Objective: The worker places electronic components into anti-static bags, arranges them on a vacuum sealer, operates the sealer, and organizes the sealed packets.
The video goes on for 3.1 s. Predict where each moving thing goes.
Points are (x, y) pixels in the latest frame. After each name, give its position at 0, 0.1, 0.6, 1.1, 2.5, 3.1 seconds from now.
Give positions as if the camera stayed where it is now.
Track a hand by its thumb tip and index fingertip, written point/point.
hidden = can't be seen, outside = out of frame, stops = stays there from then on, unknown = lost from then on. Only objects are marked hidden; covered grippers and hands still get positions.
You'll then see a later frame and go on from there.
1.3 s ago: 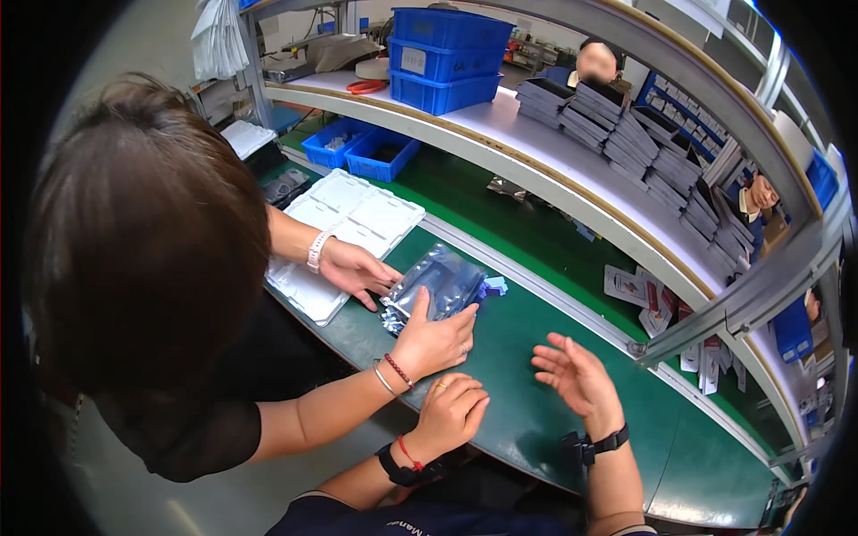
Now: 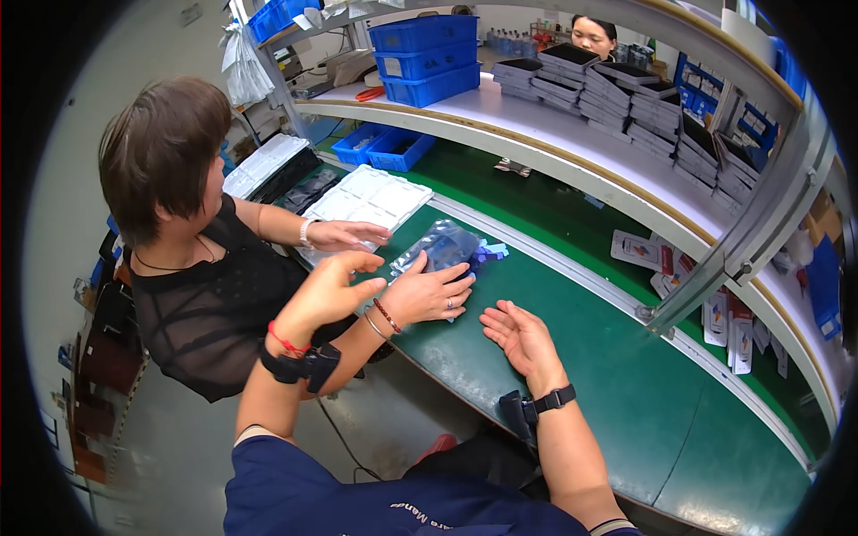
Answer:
stack of anti-static bags: (437, 252) (437, 252) (435, 261) (435, 265) (575, 339) (572, 359)
left hand: (381, 285)/(377, 265) (375, 279)/(373, 260) (423, 254)/(408, 242) (429, 274)/(416, 272) (556, 377)/(566, 311) (548, 383)/(560, 326)
right hand: (509, 303)/(497, 304) (507, 303)/(496, 304) (500, 300)/(487, 297) (451, 285)/(445, 285) (568, 368)/(614, 329) (544, 383)/(581, 348)

